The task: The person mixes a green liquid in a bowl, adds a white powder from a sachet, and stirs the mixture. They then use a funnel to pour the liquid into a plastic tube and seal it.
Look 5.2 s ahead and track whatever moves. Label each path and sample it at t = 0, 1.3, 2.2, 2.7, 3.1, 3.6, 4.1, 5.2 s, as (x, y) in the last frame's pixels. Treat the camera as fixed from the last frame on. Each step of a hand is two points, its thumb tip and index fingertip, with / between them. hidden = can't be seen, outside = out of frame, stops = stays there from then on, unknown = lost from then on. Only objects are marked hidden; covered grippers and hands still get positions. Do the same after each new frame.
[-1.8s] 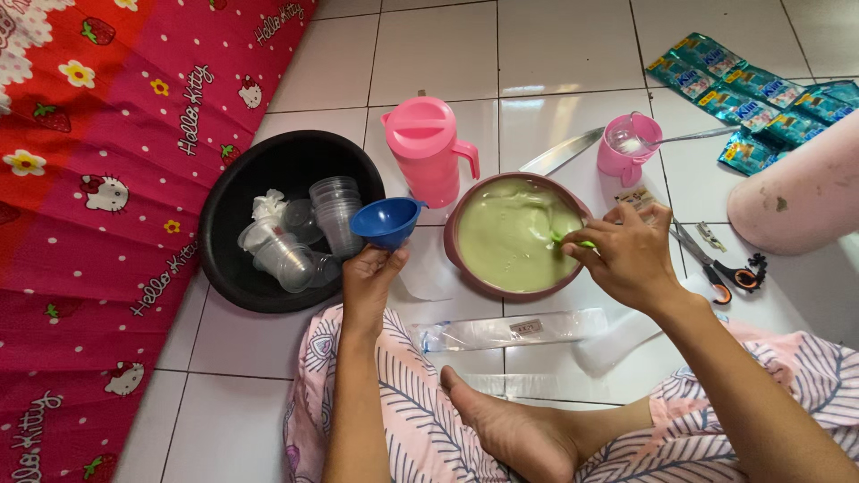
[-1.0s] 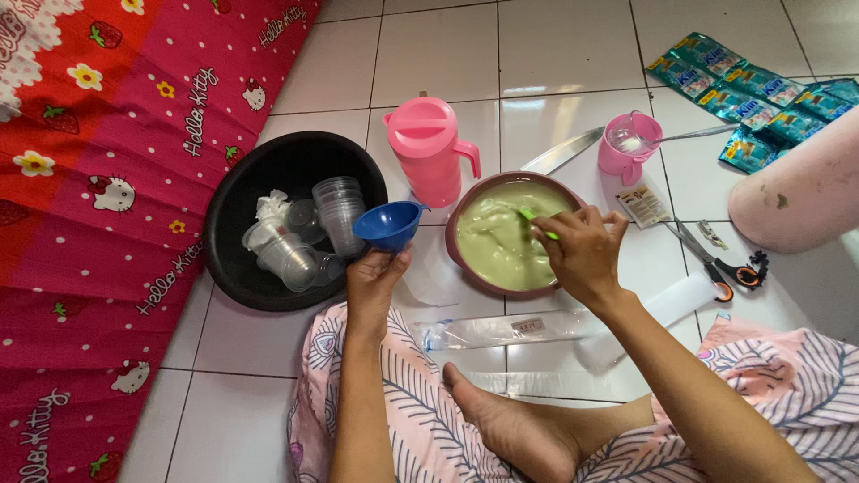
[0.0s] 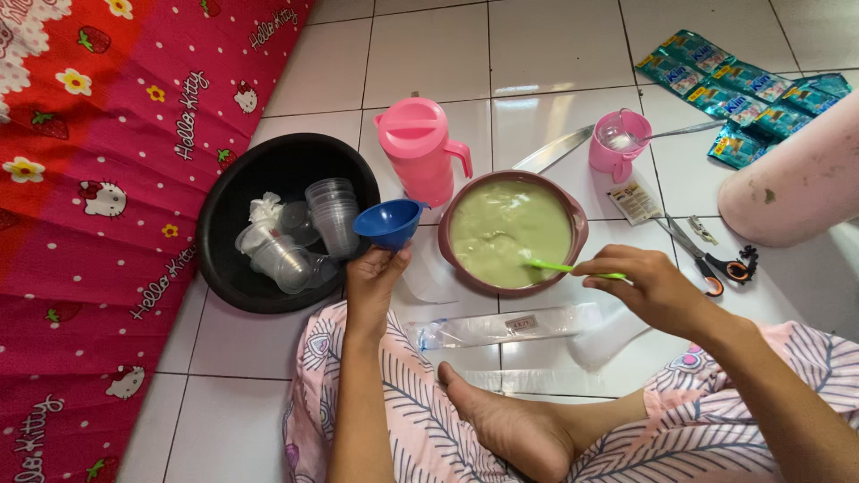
green plastic ladle: (558, 267) (607, 217) (564, 164) (485, 180) (477, 199) (598, 184) (559, 239) outside
blue funnel: (388, 223) (437, 222) (433, 191) (389, 162) (383, 161) (383, 168) (373, 158) (415, 127)
clear plastic tube bag: (423, 274) (442, 276) (455, 263) (415, 234) (413, 230) (414, 238) (409, 231) (441, 214)
left hand: (408, 252)/(408, 238) (446, 252)/(441, 246) (455, 220)/(447, 207) (418, 199)/(408, 184) (414, 193)/(403, 185) (411, 203)/(405, 193) (406, 193)/(399, 186) (446, 164)/(441, 156)
right hand: (588, 287)/(573, 269) (679, 197)/(664, 200) (664, 117)/(641, 110) (610, 204)/(611, 174) (569, 239)/(579, 204) (686, 180)/(668, 182) (597, 238)/(596, 231) outside

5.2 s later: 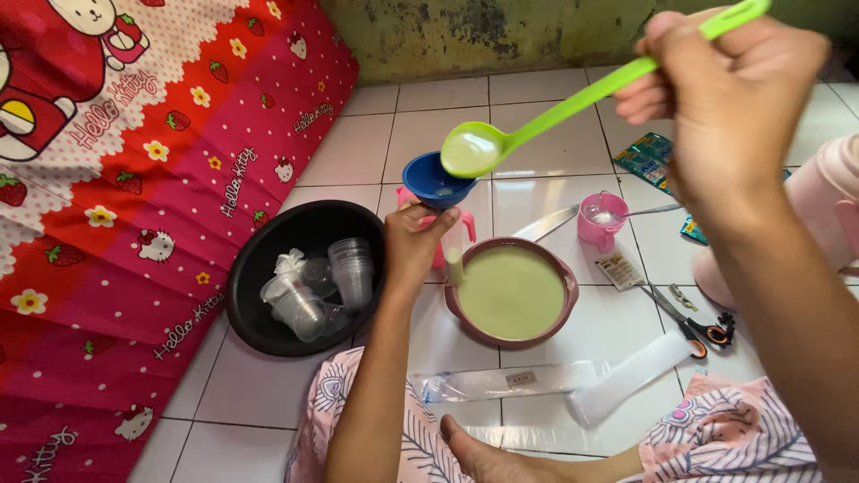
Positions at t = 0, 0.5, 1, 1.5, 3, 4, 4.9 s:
green plastic ladle: (584, 98) (554, 117) (552, 126) (550, 128) (538, 288) stops
blue funnel: (435, 182) (442, 188) (446, 191) (447, 191) (380, 269) (411, 250) (355, 288)
clear plastic tube bag: (452, 252) (458, 252) (462, 255) (461, 255) hidden hidden (409, 315)
crumpled white tissue: (290, 266) (290, 266) (290, 266) (290, 266) (290, 266) (282, 240) (463, 373)
left hand: (458, 212)/(454, 206) (462, 211)/(458, 209) (466, 215)/(462, 205) (465, 215)/(462, 206) (414, 286)/(398, 269) (396, 292)/(395, 285) (388, 298)/(393, 304)
right hand: (669, 20)/(651, 48) (612, 54)/(600, 79) (610, 74)/(601, 91) (607, 82)/(599, 98) (356, 231)/(350, 212) (281, 228)/(273, 220) (444, 345)/(438, 333)

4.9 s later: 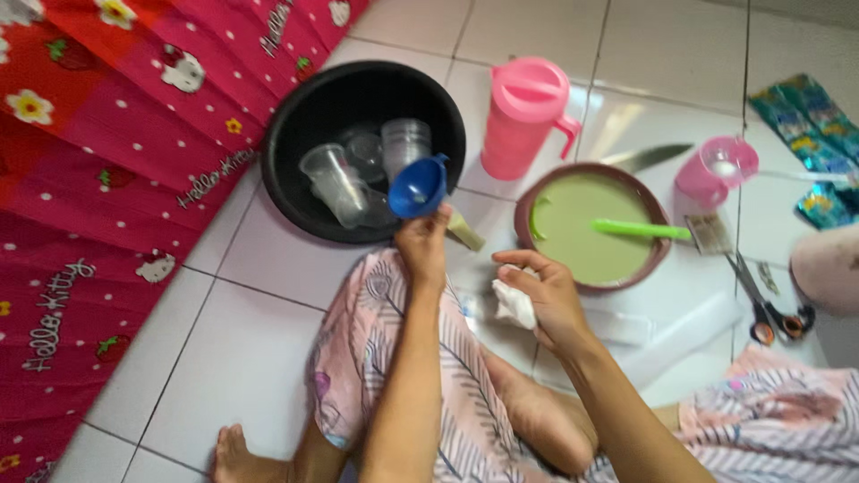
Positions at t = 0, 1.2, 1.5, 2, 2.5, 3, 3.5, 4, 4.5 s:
blue funnel: (417, 188) (476, 106) (488, 120) (522, 188) (659, 172) (736, 153) (707, 180) (727, 211) (727, 211)
clear plastic tube bag: (463, 231) (488, 199) (483, 198) (497, 242) (530, 246) (526, 223) (514, 207) (518, 184) (647, 137)
crumpled white tissue: (513, 303) (471, 322) (484, 348) stops
left hand: (446, 207)/(447, 215) (485, 151)/(488, 139) (489, 165)/(480, 164) (501, 217)/(498, 210) (557, 218)/(549, 206) (528, 211)/(523, 203) (504, 192)/(506, 193) (528, 133)/(528, 135) outside
right hand: (503, 271)/(497, 257) (491, 304)/(480, 281) (522, 253)/(536, 226) (541, 233)/(540, 217) (672, 198)/(678, 190) (718, 170)/(735, 161) (698, 201)/(691, 160) (675, 128)/(705, 75) (735, 16)/outside

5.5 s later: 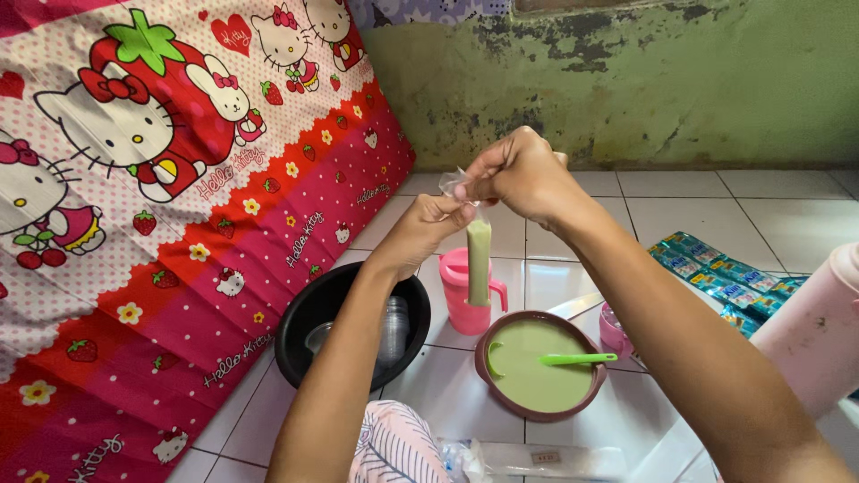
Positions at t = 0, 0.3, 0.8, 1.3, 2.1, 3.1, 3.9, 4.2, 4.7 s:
clear plastic tube bag: (479, 252) (489, 252) (496, 228) (500, 246) (498, 277) (487, 277) (465, 321) (464, 339) (461, 361)
left hand: (472, 211)/(488, 210) (485, 204)/(492, 213) (475, 196)/(489, 185) (502, 192)/(514, 207) (478, 208)/(490, 220) (466, 214)/(480, 222) (507, 276)/(509, 294) (502, 302)/(504, 313) (498, 358)/(499, 355)
right hand: (470, 193)/(467, 187) (472, 185)/(471, 180) (499, 159)/(491, 159) (479, 162)/(478, 160) (516, 309)/(505, 307) (491, 330)/(521, 308) (536, 257)/(522, 225) (547, 287)/(534, 272) (535, 345)/(552, 369)

